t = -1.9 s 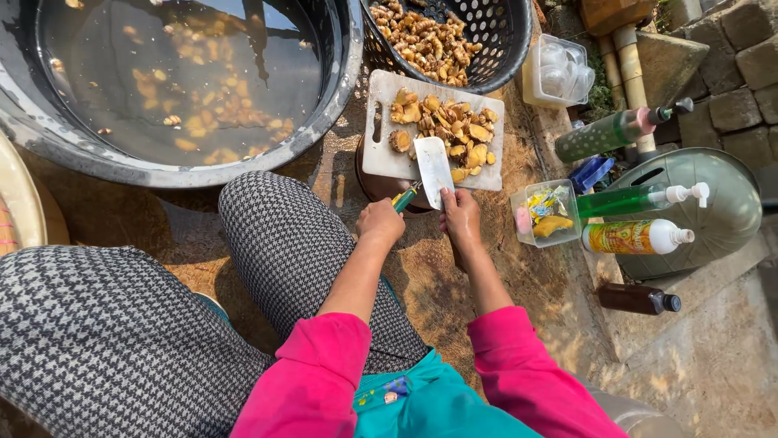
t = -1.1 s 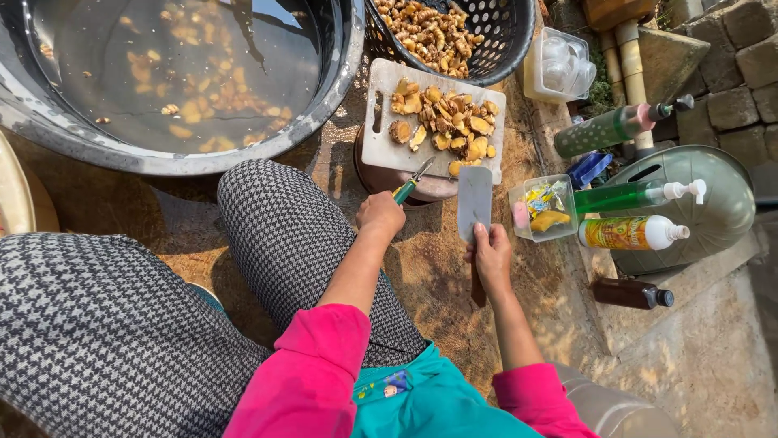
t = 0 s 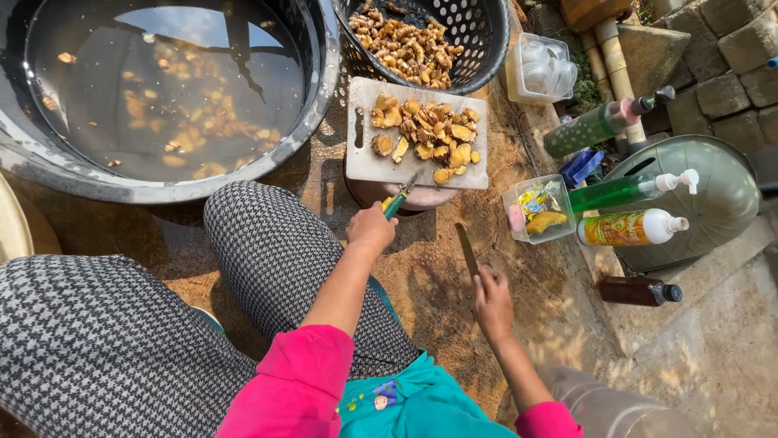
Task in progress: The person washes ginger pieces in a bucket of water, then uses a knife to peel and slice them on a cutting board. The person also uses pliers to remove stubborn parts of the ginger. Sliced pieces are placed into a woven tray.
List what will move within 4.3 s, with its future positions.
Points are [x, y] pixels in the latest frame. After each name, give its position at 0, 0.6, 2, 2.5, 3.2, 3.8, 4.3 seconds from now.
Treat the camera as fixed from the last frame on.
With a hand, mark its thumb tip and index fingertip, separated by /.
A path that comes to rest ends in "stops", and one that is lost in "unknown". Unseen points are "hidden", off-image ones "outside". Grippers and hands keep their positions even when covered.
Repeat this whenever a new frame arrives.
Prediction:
cleaver with wooden handle: [473, 268] [480, 302] [417, 186] [412, 187] [414, 173] [408, 164] [403, 154]
yellow and green pliers: [396, 202] [449, 260] [415, 289] stops
round ginger chunk: [382, 145] [382, 145] [381, 173] [387, 167] stops
left hand: [397, 221]/[383, 212] [454, 267]/[448, 249] [384, 179]/[375, 163] [391, 179]/[388, 159] [391, 171]/[385, 159] [394, 171]/[386, 167] [394, 168]/[387, 169]
right hand: [478, 277]/[477, 266] [477, 302]/[480, 296] [419, 202]/[427, 206] [416, 205]/[423, 208] [417, 192]/[424, 195] [409, 185]/[418, 191] [405, 171]/[412, 177]

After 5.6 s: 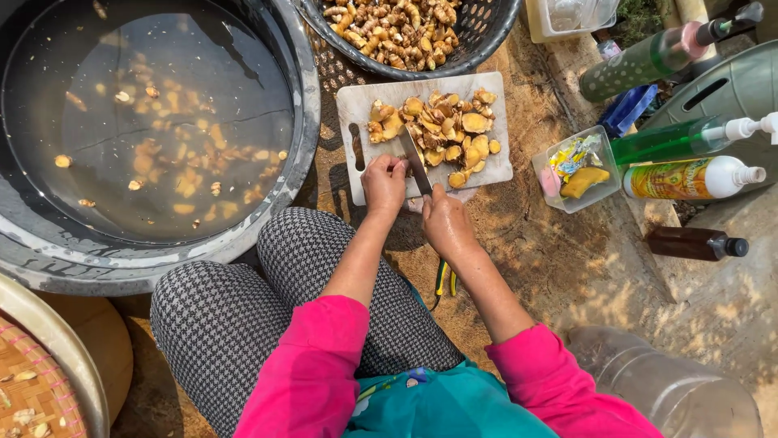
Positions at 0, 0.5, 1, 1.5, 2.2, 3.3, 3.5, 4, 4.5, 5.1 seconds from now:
cleaver with wooden handle: [419, 174] [414, 150] [418, 157] [420, 164] [412, 155] [427, 201] [415, 195] [426, 191] [431, 189] [416, 189]
left hand: [406, 166]/[400, 172] [407, 166]/[400, 169] [409, 164]/[404, 169] [410, 167]/[403, 171] [407, 165]/[402, 168] [393, 176]/[382, 165] [394, 174]/[388, 166] [398, 175]/[388, 168] [394, 175]/[392, 166] [396, 181]/[391, 174]
right hand: [427, 201]/[437, 205] [419, 178]/[428, 180] [422, 183]/[430, 186] [421, 190]/[429, 194] [415, 182]/[424, 183] [432, 220]/[439, 215] [430, 223]/[434, 218] [430, 211]/[436, 211] [435, 209]/[443, 209] [422, 211]/[432, 214]

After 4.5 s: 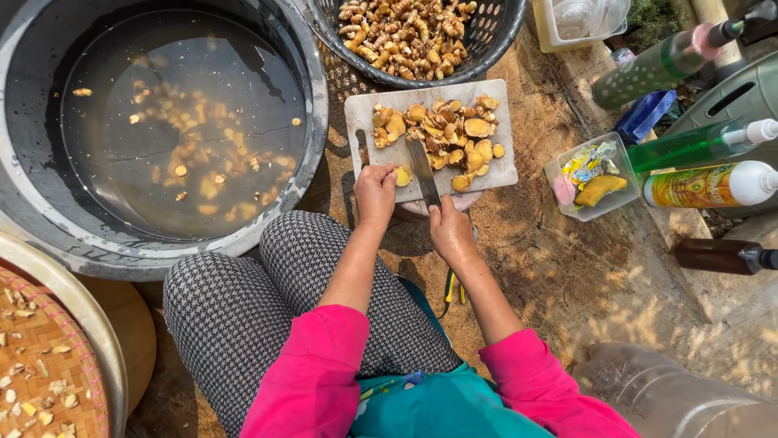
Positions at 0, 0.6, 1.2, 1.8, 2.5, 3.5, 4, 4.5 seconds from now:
cleaver with wooden handle: [428, 186] [412, 186] [398, 172] [420, 176] [421, 189] [420, 179] [416, 179] [418, 186]
right hand: [432, 206]/[440, 206] [417, 207]/[428, 210] [406, 192]/[415, 190] [426, 197]/[436, 200] [425, 210]/[431, 211] stops

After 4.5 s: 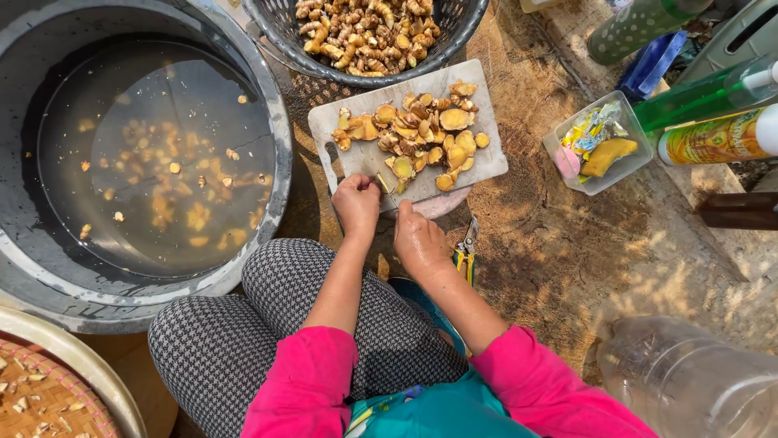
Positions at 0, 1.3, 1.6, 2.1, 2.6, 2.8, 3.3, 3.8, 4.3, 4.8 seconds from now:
cleaver with wooden handle: [391, 197] [388, 192] [378, 181] [385, 193] [372, 178] [380, 180] [383, 186] [376, 170] [389, 183] [384, 185]
right hand: [403, 216]/[409, 215] [395, 213]/[403, 211] [397, 209]/[401, 202] [393, 213]/[403, 214] [386, 202]/[394, 197] [388, 204]/[398, 200] [391, 211]/[398, 207] [383, 197]/[393, 192] [395, 205]/[405, 203] [393, 207]/[401, 205]

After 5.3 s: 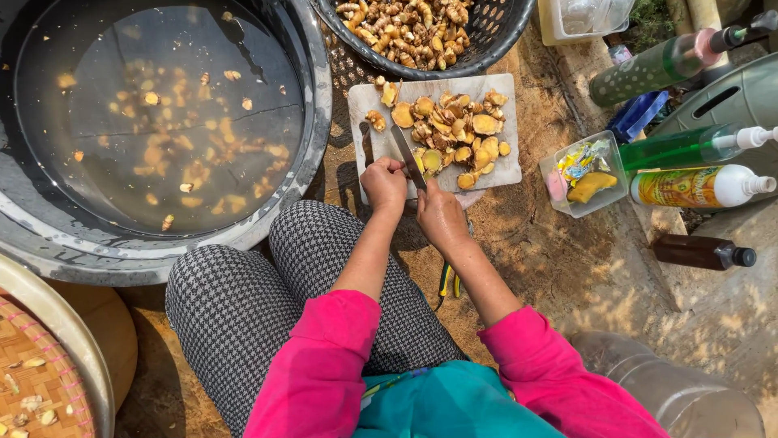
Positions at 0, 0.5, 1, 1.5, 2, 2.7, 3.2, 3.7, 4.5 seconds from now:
cleaver with wooden handle: [412, 167] [410, 166] [412, 165] [409, 152] [410, 158] [407, 153] [442, 156] [476, 222] [483, 237]
round ginger chunk: [404, 169] [403, 171] [404, 169] [406, 168] [405, 173] [405, 167] [415, 161] [418, 157] [94, 178]
left hand: [397, 169]/[399, 166] [401, 168]/[400, 165] [400, 167]/[400, 165] [400, 169]/[401, 166] [402, 166]/[403, 164] [400, 167]/[401, 164] [404, 165]/[398, 157] [426, 176]/[414, 153] [89, 162]/[71, 160]
right hand: [419, 190]/[427, 189] [417, 187]/[424, 182] [417, 189]/[424, 184] [411, 176]/[418, 175] [412, 175]/[420, 175] [412, 183]/[422, 178] [441, 185]/[450, 187] [472, 231]/[471, 236] [479, 242]/[477, 245]

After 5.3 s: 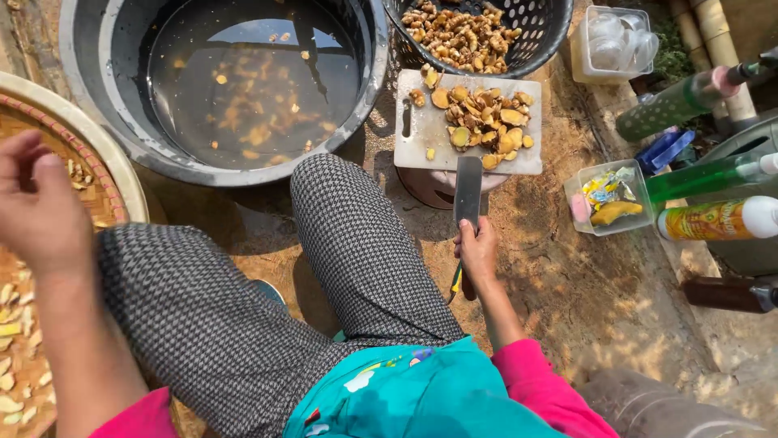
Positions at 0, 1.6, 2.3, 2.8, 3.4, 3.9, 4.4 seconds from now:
cleaver with wooden handle: [467, 213] [481, 197] [470, 196] [424, 152] [423, 146] stops
thick yellow-green ginger slice: [459, 136] [459, 136] [418, 141] [408, 149] stops
left hand: [58, 182]/[63, 166] [331, 109]/[324, 102] [407, 152]/[411, 148] [408, 157]/[404, 143] [407, 157]/[407, 148] stops
right hand: [463, 221]/[464, 226] [475, 210]/[474, 213] [468, 205]/[467, 211] [426, 171]/[435, 175] [422, 166]/[429, 167] stops

